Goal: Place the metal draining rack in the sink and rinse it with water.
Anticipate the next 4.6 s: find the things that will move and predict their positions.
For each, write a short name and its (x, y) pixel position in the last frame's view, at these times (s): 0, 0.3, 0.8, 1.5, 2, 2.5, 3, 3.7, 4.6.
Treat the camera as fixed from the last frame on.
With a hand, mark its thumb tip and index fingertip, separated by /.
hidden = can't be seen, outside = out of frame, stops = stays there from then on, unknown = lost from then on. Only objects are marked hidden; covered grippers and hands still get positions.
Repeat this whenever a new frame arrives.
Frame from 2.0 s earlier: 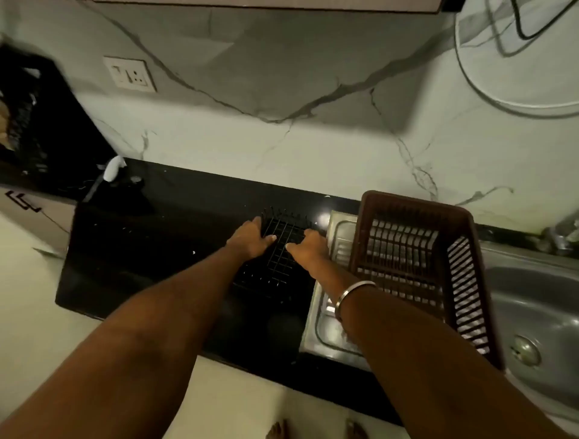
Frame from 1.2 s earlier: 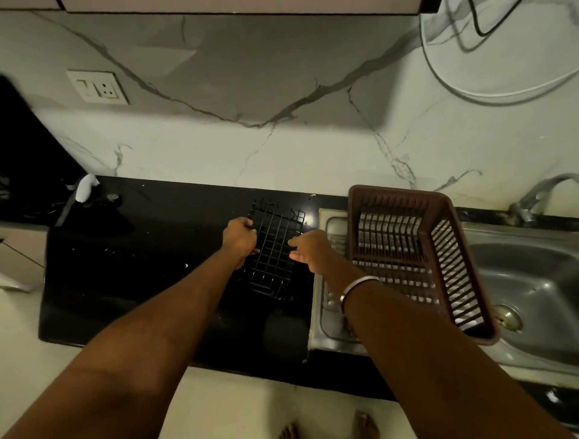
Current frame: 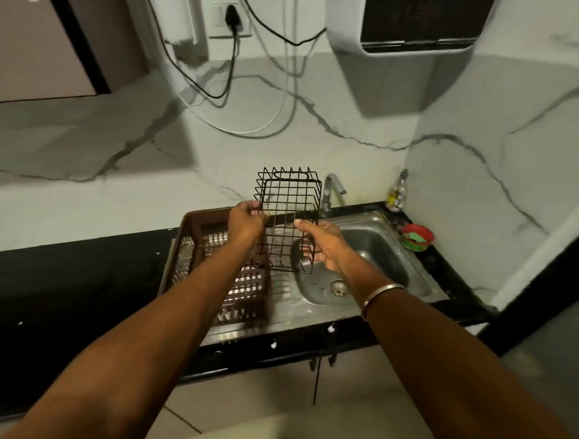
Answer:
black wire draining rack: (286, 217) (329, 224) (355, 237) (353, 240) (343, 238) (345, 237) (349, 230) (341, 229) (342, 232)
left hand: (267, 217)/(260, 206) (309, 214)/(297, 213) (329, 200)/(323, 206) (332, 223)/(333, 226) (327, 224)/(328, 227) (330, 223)/(330, 227) (332, 215)/(333, 219) stops
right hand: (293, 224)/(305, 229) (333, 233)/(355, 222) (359, 250)/(367, 226) (363, 243)/(344, 218) (339, 210)/(339, 206) (335, 212)/(332, 209) (336, 212)/(343, 219) (335, 210)/(339, 215) (339, 201)/(340, 207)

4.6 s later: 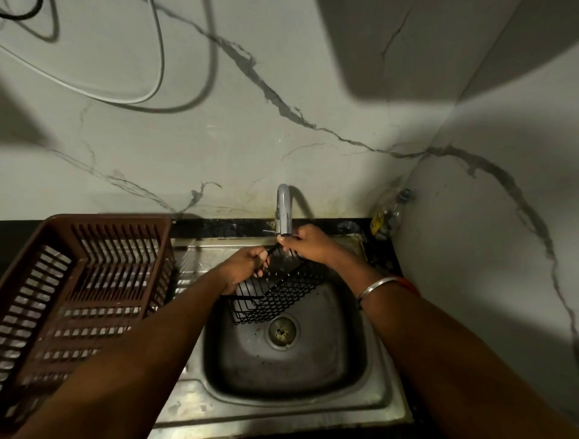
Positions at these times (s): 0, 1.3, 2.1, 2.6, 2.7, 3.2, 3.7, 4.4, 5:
black wire draining rack: (275, 288) (285, 284) (278, 278) (283, 280) (285, 280) (293, 282) (281, 275) (278, 280) (278, 287)
left hand: (264, 255)/(271, 265) (263, 243)/(270, 253) (259, 248)/(261, 259) (263, 252)/(265, 261) (261, 254)/(266, 259) (265, 242)/(265, 253) (246, 242)/(244, 254) (255, 253)/(255, 267) (271, 248)/(274, 263)
right hand: (280, 238)/(282, 244) (267, 244)/(278, 248) (280, 242)/(281, 244) (282, 237)/(280, 251) (277, 235)/(277, 248) (275, 242)/(284, 259) (298, 237)/(308, 253) (283, 239)/(293, 246) (272, 239)/(280, 242)

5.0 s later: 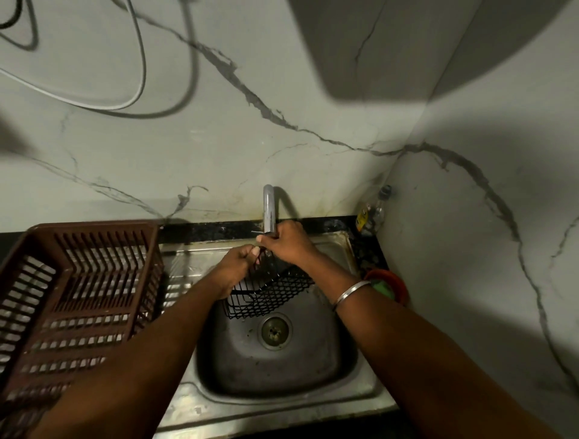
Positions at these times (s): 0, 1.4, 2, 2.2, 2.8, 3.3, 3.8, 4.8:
black wire draining rack: (268, 285) (264, 287) (266, 285) (266, 290) (264, 283) (268, 283) (268, 274) (268, 264)
left hand: (259, 247)/(263, 262) (235, 244)/(243, 253) (246, 261)/(245, 276) (255, 252)/(254, 269) (239, 247)/(248, 255) (249, 242)/(247, 257) (239, 254)/(238, 270) (230, 248)/(231, 261)
right hand: (259, 238)/(267, 241) (264, 235)/(270, 245) (262, 235)/(266, 251) (252, 233)/(255, 250) (260, 232)/(261, 251) (255, 241)/(263, 258) (257, 252)/(268, 238) (256, 273)/(264, 244)

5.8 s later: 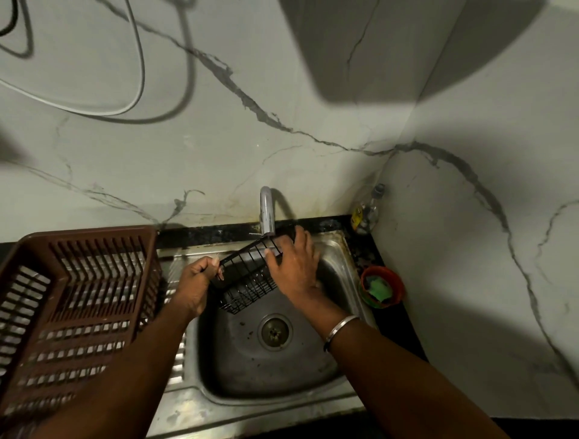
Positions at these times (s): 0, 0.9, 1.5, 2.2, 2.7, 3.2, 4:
black wire draining rack: (258, 272) (263, 283) (269, 294) (264, 285) (266, 283) (269, 277) (272, 273)
left hand: (218, 263)/(221, 274) (254, 246)/(261, 254) (256, 233)/(265, 247) (239, 237)/(242, 249) (254, 245)/(255, 259) (246, 254)/(250, 263) (256, 251)/(261, 257)
right hand: (269, 251)/(279, 243) (267, 262)/(273, 237) (253, 260)/(259, 247) (263, 253)/(271, 250) (269, 248)/(275, 247) (271, 236)/(278, 244) (264, 250)/(266, 250)

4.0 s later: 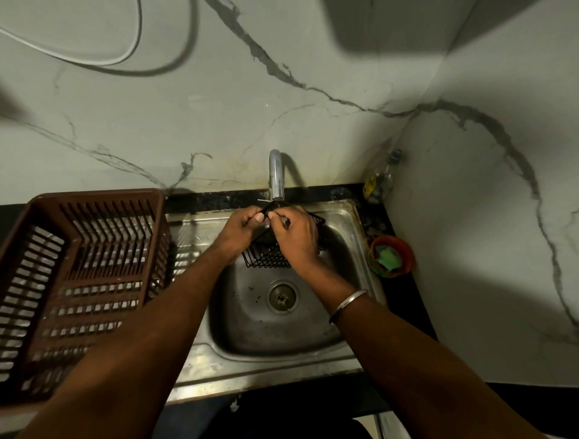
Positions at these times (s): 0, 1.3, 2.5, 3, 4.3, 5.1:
black wire draining rack: (280, 239) (289, 241) (287, 231) (280, 233) (265, 246) (273, 258)
left hand: (264, 216)/(269, 223) (259, 206)/(260, 216) (248, 205)/(248, 214) (239, 213)/(239, 221) (254, 219)/(258, 225) (264, 211)/(273, 225)
right hand: (273, 215)/(274, 215) (266, 205)/(269, 205) (272, 233)/(281, 209) (275, 225)/(290, 211) (268, 232)/(271, 215) (272, 218)/(283, 199)

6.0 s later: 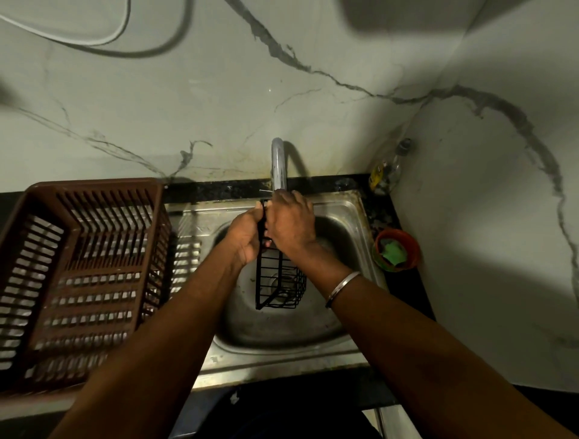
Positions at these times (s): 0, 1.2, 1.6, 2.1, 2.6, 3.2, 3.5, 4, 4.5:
black wire draining rack: (280, 259) (280, 249) (295, 236) (298, 233) (301, 229) (296, 229) (295, 230) stops
left hand: (260, 207)/(275, 215) (249, 217)/(261, 219) (273, 198)/(271, 226) (271, 217)/(272, 229) (250, 202)/(282, 231) (243, 196)/(272, 218) (243, 205)/(271, 227) (235, 200)/(263, 225) (234, 202)/(257, 224)
right hand: (269, 206)/(275, 198) (262, 231)/(264, 216) (256, 250)/(249, 229) (249, 259)/(246, 237) (251, 248)/(248, 237) (251, 239)/(265, 207) (266, 223)/(287, 194) (265, 212)/(281, 185) (261, 216)/(277, 187)

